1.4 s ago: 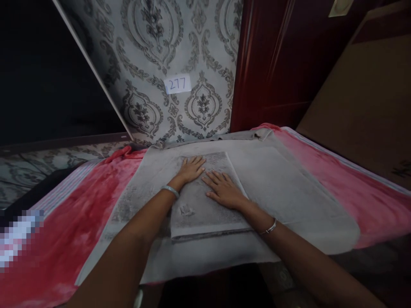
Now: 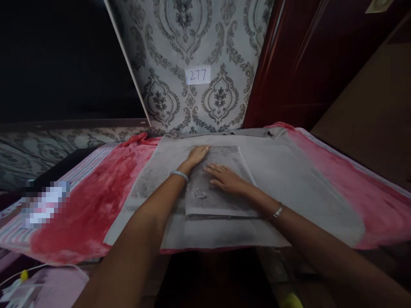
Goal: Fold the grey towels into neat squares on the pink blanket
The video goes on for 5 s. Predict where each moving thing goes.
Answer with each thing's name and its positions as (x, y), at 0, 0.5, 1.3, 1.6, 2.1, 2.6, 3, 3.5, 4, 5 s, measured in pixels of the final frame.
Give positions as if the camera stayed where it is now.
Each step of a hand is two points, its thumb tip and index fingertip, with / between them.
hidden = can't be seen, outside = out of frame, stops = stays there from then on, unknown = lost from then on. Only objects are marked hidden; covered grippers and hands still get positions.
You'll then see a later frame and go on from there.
left hand: (207, 150)/(211, 148) (207, 157)/(209, 152) (228, 153)/(229, 147) (229, 152)/(230, 147) (249, 174)/(246, 161) (248, 181)/(248, 169) (253, 207)/(251, 188) (253, 209)/(255, 193) (254, 212)/(264, 203) (213, 193)/(215, 184)
right hand: (209, 182)/(203, 170) (216, 204)/(207, 190) (237, 192)/(233, 175) (269, 215)/(259, 193) (314, 182)/(311, 174) (246, 166)/(241, 156) (223, 155)/(223, 148) (224, 155)/(224, 148) unknown

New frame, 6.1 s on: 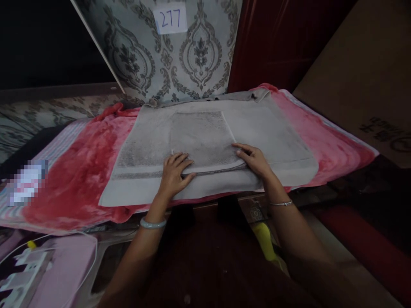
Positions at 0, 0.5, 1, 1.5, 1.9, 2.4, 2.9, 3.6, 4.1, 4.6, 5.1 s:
left hand: (195, 172)/(193, 163) (195, 172)/(193, 162) (193, 170)/(193, 162) (194, 172)/(193, 162) (193, 171)/(198, 165) (192, 172)/(202, 168) (193, 172)/(202, 167) (193, 174)/(201, 168) (201, 153)/(209, 148) (212, 121)/(214, 117) (216, 113)/(213, 115)
right hand: (236, 151)/(231, 146) (237, 150)/(232, 149) (237, 149)/(232, 147) (237, 153)/(232, 150) (237, 153)/(233, 148) (234, 145)/(228, 135) (235, 149)/(231, 140) (229, 152)/(224, 147) (217, 167)/(209, 155) (216, 169)/(208, 155) (216, 172)/(208, 156)

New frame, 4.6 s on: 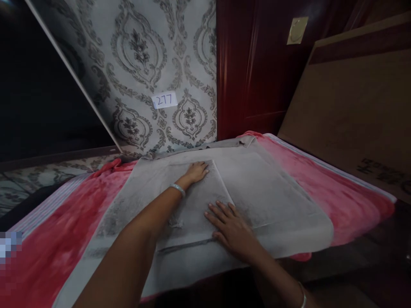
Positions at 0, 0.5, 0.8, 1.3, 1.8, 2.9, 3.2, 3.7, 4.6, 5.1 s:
left hand: (207, 171)/(208, 166) (211, 161)/(208, 162) (212, 161)/(211, 162) (211, 157)/(209, 161) (214, 160)/(211, 162) (192, 171)/(190, 164) (190, 172)/(188, 164) (183, 193)/(184, 182) (157, 217)/(159, 220) (154, 213)/(158, 213)

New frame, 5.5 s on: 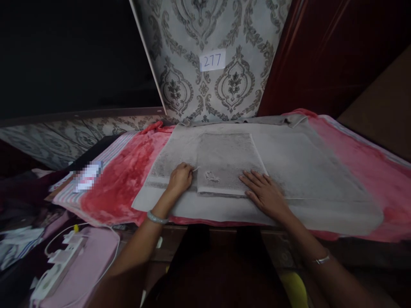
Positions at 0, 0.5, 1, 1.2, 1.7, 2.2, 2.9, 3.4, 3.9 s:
left hand: (189, 173)/(194, 171) (203, 193)/(204, 183) (200, 195)/(203, 185) (200, 195)/(203, 185) (200, 191)/(204, 185) (197, 192)/(203, 187) (215, 197)/(218, 179) (228, 187)/(232, 172) (244, 183)/(247, 170)
right hand: (245, 190)/(238, 176) (246, 190)/(238, 175) (244, 195)/(239, 176) (243, 196)/(239, 175) (243, 196)/(239, 176) (243, 195)/(239, 176) (251, 194)/(246, 179) (291, 180)/(288, 166) (359, 185)/(353, 177)

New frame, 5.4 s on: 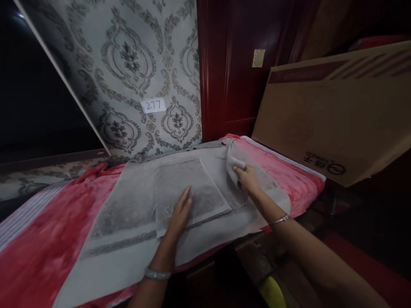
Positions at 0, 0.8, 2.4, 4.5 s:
left hand: (190, 199)/(191, 188) (184, 187)/(181, 178) (173, 160)/(174, 158) (179, 208)/(179, 196)
right hand: (233, 169)/(232, 168) (200, 216)/(188, 206) (192, 216)/(179, 208) (191, 219)/(187, 222)

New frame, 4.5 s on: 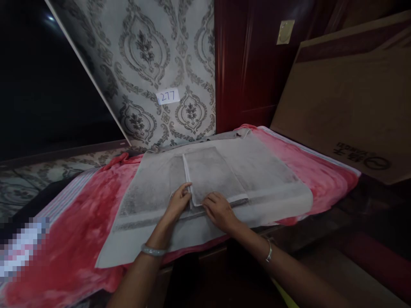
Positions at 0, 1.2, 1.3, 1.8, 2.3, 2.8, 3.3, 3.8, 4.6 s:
left hand: (193, 195)/(193, 184) (193, 198)/(194, 185) (192, 196)/(195, 185) (213, 192)/(209, 178) (212, 194)/(209, 181) (212, 196)/(210, 182) (206, 193)/(207, 187) (199, 183)/(203, 181) (195, 159)/(194, 157)
right hand: (205, 205)/(201, 208) (216, 193)/(213, 182) (217, 192)/(214, 181) (209, 171)/(206, 162) (207, 161)/(207, 154) unknown

